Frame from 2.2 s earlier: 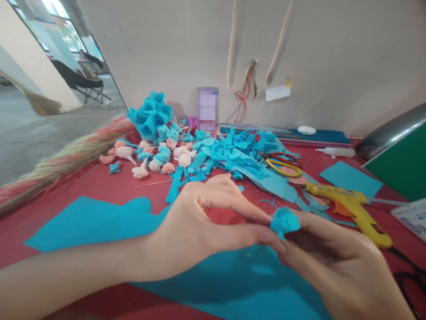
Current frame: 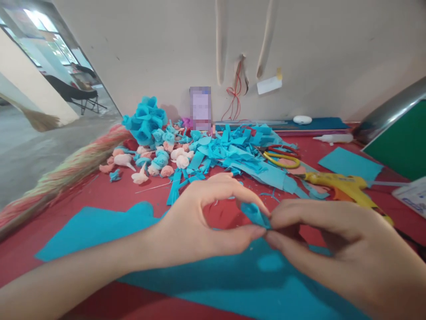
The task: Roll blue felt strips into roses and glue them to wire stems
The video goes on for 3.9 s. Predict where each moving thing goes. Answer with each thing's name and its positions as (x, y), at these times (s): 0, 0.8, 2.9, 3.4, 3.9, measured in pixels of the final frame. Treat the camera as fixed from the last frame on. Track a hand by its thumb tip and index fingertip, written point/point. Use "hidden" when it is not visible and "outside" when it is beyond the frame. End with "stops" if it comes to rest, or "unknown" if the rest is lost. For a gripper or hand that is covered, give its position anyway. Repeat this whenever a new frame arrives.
blue felt rose on a wire stem: (256, 215) (260, 245) (266, 253) (259, 246) (256, 233)
left hand: (261, 231)/(266, 222) (265, 261)/(264, 254) (263, 253)/(271, 256) (255, 242)/(265, 254) (255, 235)/(261, 240)
right hand: (262, 219)/(261, 232) (285, 250)/(282, 271) unknown

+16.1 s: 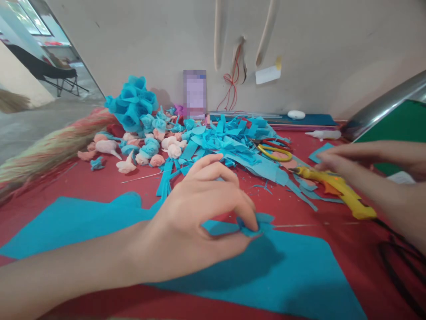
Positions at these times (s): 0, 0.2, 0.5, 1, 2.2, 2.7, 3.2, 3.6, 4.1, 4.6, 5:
blue felt rose on a wire stem: (257, 223) (254, 218) (251, 218) (255, 219) (256, 210) (253, 210) (252, 211) (254, 212) (260, 200) (281, 169) (278, 171)
left hand: (249, 221)/(250, 232) (254, 223)/(246, 227) (247, 219)/(246, 227) (243, 221)/(256, 215) (247, 218)/(261, 194) (246, 222)/(263, 197) (248, 221)/(263, 199) (240, 212)/(262, 194) (254, 220)/(296, 241) (264, 258)/(261, 268) (223, 156)/(230, 174)

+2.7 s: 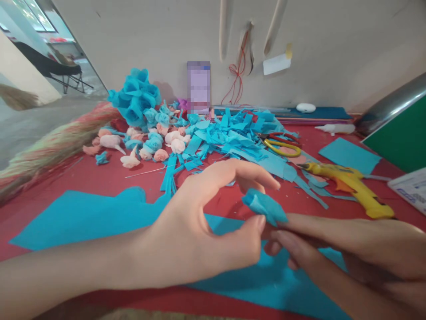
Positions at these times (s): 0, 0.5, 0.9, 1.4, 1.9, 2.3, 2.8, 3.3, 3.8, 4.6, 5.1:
blue felt rose on a wire stem: (265, 207) (264, 208) (266, 209) (270, 196) (294, 162) (292, 165) (280, 183) (281, 182) (281, 183) (288, 169) (283, 172)
left hand: (256, 219)/(277, 192) (258, 218)/(278, 195) (251, 209)/(276, 189) unknown
right hand: (286, 231)/(272, 233) (282, 232)/(280, 265) (290, 232)/(270, 241) (286, 223)/(280, 256) (293, 185)/(287, 192) (296, 192)/(286, 200) (298, 205)/(298, 220) (294, 202)/(281, 219) (289, 200)/(279, 223) (293, 188)/(289, 213) (294, 190)/(293, 217)

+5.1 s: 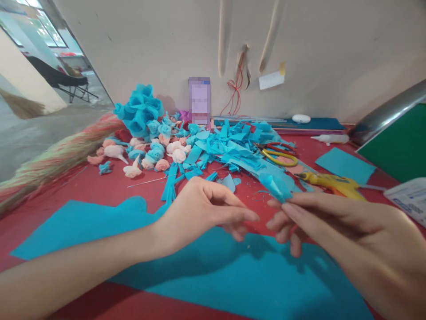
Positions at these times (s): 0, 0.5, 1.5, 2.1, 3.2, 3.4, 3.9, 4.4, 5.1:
blue felt rose on a wire stem: (276, 187) (265, 204) (264, 215) (263, 217) (259, 220) (259, 222) (257, 224) (260, 226) (257, 223)
left hand: (255, 211)/(249, 228) (254, 220)/(281, 198) (273, 230)/(292, 230) (275, 236)/(285, 232) (274, 239)/(276, 230) (272, 240)/(275, 235) (272, 243)/(272, 232) (277, 251)/(277, 235) (271, 250)/(274, 242)
right hand: (286, 204)/(285, 229) (278, 227)/(265, 245) (258, 220)/(253, 231) (277, 231)/(262, 246) (271, 242)/(256, 235) (282, 244)/(253, 234) (289, 252)/(255, 250) (273, 242)/(257, 234) (276, 234)/(266, 250)

